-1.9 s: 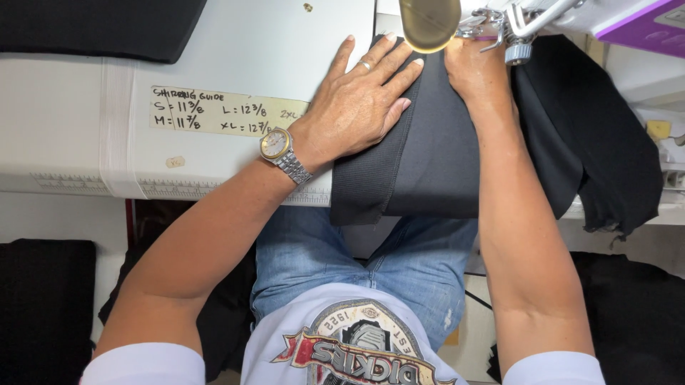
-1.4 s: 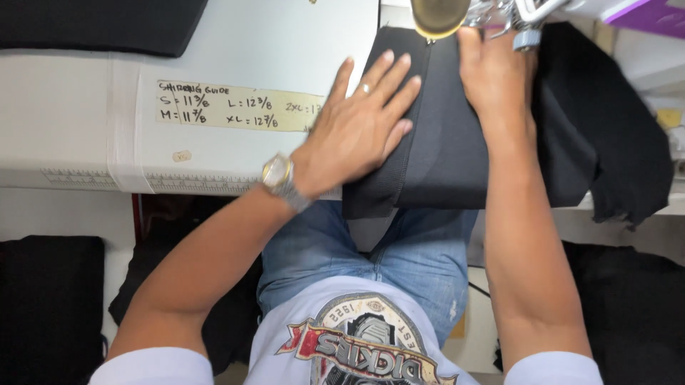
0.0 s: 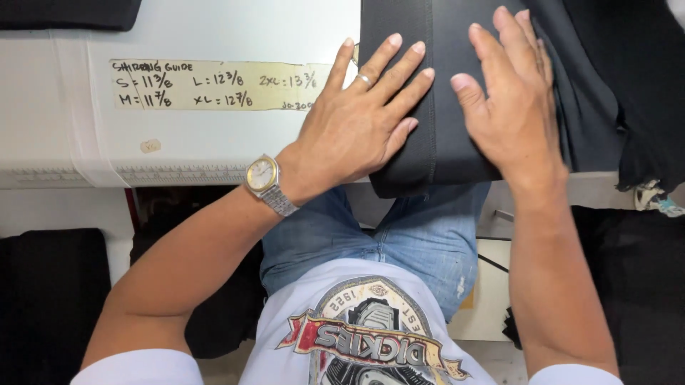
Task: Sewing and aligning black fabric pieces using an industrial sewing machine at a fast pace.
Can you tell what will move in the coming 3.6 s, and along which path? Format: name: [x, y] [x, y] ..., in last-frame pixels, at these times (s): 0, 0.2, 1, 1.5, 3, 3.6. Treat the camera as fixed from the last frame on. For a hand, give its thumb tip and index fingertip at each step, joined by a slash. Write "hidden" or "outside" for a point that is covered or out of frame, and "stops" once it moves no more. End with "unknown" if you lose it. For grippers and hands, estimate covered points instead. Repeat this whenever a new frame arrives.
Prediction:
black fabric panel with ribbed band: [466, 96] [469, 86] [469, 71] [463, 92] [465, 13] [458, 9]
left hand: [415, 119]/[431, 71] [408, 124]/[429, 81] [401, 98]/[428, 58] [355, 251]/[359, 229] [408, 66]/[428, 23] [393, 92]/[417, 73]
right hand: [454, 76]/[472, 28] [430, 98]/[441, 50] [426, 74]/[452, 15] [457, 210]/[482, 148] [448, 34]/outside [443, 50]/[466, 2]

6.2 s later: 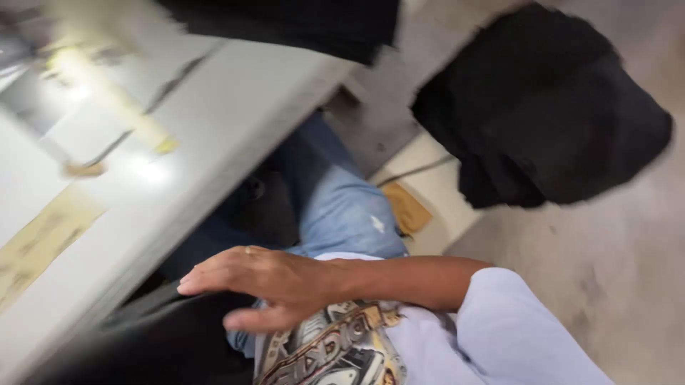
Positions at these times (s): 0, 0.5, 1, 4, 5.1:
black fabric panel with ribbed band: [150, 342] [524, 230] outside hidden hidden
black curved fabric panel: hidden hidden hidden outside [159, 194]
left hand: [301, 359]/[283, 314] [531, 174]/[532, 138] [672, 16]/[681, 12] outside [179, 144]/[158, 107]
right hand: [228, 324]/[189, 290] [599, 198]/[580, 180] outside [125, 169]/[116, 166] [220, 130]/[207, 97]

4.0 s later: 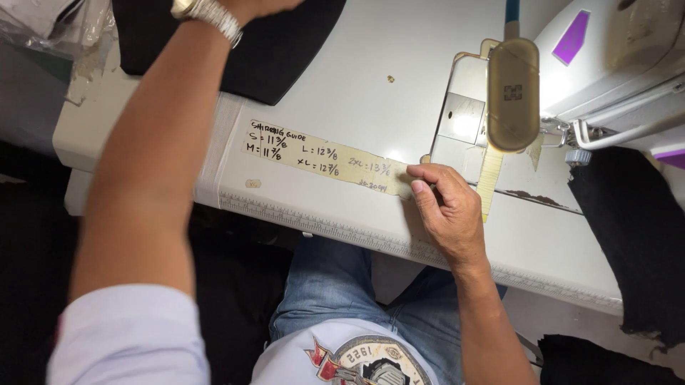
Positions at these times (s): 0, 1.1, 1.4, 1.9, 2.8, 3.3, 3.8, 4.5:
black curved fabric panel: [262, 48] [381, 188] [375, 186] [391, 176] [395, 195] stops
black ribbed fabric strip: hidden hidden hidden [647, 223] [655, 241] [664, 245] [670, 242] [671, 248]
left hand: [315, 13]/[300, 26] [449, 190]/[466, 154] [434, 173]/[448, 136] [433, 219]/[450, 198] [496, 251]/[516, 234] [629, 202]/[638, 187] [648, 211]/[652, 217] [675, 240]/[668, 211]
right hand: [419, 177]/[412, 165] [484, 213]/[512, 193] [458, 222]/[470, 202] [615, 216]/[632, 202] [616, 231]/[631, 207] [611, 220]/[638, 209] [618, 217]/[646, 212] [684, 229]/[674, 234]

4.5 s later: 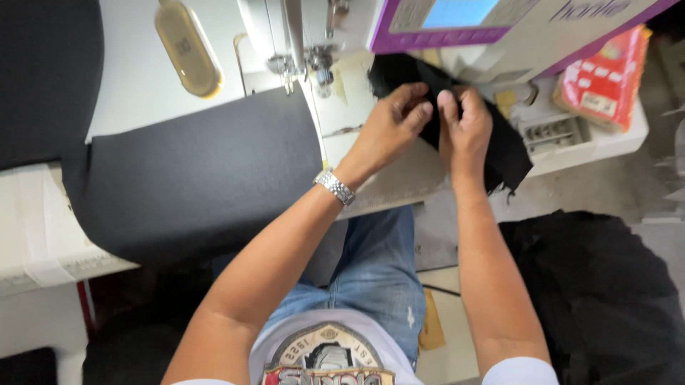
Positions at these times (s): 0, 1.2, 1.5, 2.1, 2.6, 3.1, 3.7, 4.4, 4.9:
black curved fabric panel: [198, 176] [198, 176] [198, 176] [198, 176] [198, 176] [218, 185] [227, 177] [222, 175] [221, 178]
black ribbed fabric strip: [444, 112] [458, 95] [582, 167] [306, 241] [297, 174] [304, 181] [303, 175] [304, 180] [307, 182]
left hand: [432, 104]/[428, 86] [415, 90]/[413, 77] [473, 183]/[485, 130] [282, 209]/[285, 197] [286, 118]/[275, 121] [293, 128]/[289, 126] [291, 129]/[286, 127] [290, 119]/[283, 122] [292, 124]/[294, 122]
right hand: [444, 94]/[448, 102] [499, 95]/[490, 97] [591, 173]/[598, 174] [323, 275]/[323, 265] [317, 235]/[316, 235] [323, 234]/[329, 232] [327, 231]/[333, 234] [329, 230]/[338, 241] [333, 238]/[339, 221]

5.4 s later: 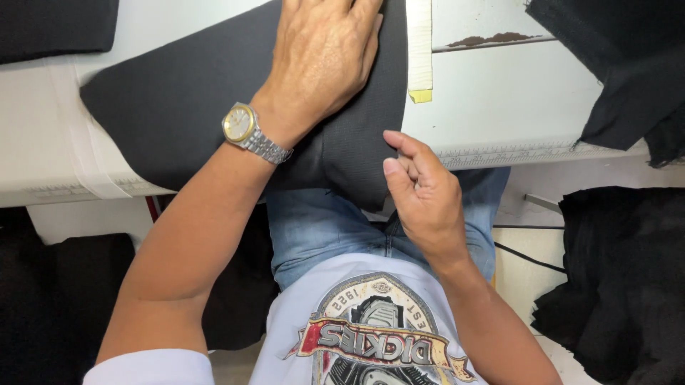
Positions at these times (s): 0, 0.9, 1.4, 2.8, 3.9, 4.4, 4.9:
black curved fabric panel: [246, 96] [252, 124] [258, 136] [189, 67] [206, 75] [216, 71] [210, 70]
black ribbed fabric strip: [366, 112] [377, 118] [376, 118] [360, 75] [360, 63] [362, 62] [371, 68]
left hand: [374, 8]/outside [367, 204]/[371, 191] [370, 230]/[364, 202] [357, 53]/[388, 26] [370, 118]/[370, 132] [374, 135]/[383, 133] [357, 68]/[357, 35]
right hand: [390, 163]/[388, 137] [397, 193]/[393, 186] [391, 178]/[415, 134] [391, 124]/[384, 99] [406, 147]/[394, 136] [408, 140]/[391, 129] [390, 151]/[390, 135]

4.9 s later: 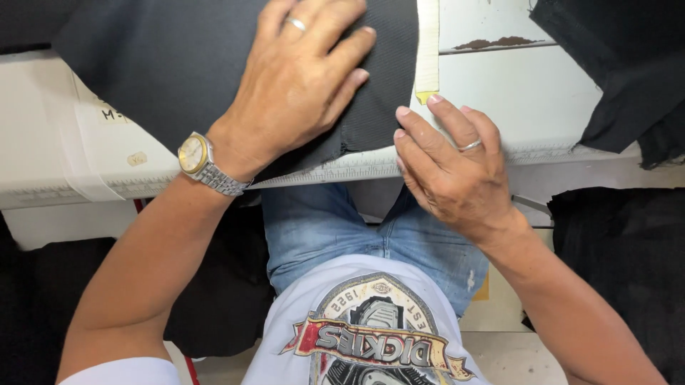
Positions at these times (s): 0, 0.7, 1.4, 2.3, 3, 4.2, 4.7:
black curved fabric panel: [230, 70] [226, 47] [225, 32] outside outside [486, 83] [495, 75]
black ribbed fabric strip: [380, 70] [379, 50] [363, 6] outside [295, 11] [358, 104] [364, 103]
left hand: [365, 70]/[367, 36] [378, 87]/[393, 28] [375, 85]/[385, 79] outside outside [355, 71]/[337, 80] [387, 60]/[397, 6]
right hand: [398, 153]/[397, 137] [395, 139]/[395, 130] [399, 100]/[400, 86] [404, 19]/outside [402, 132]/[401, 100] [569, 115]/[558, 90] [428, 81]/[447, 33]

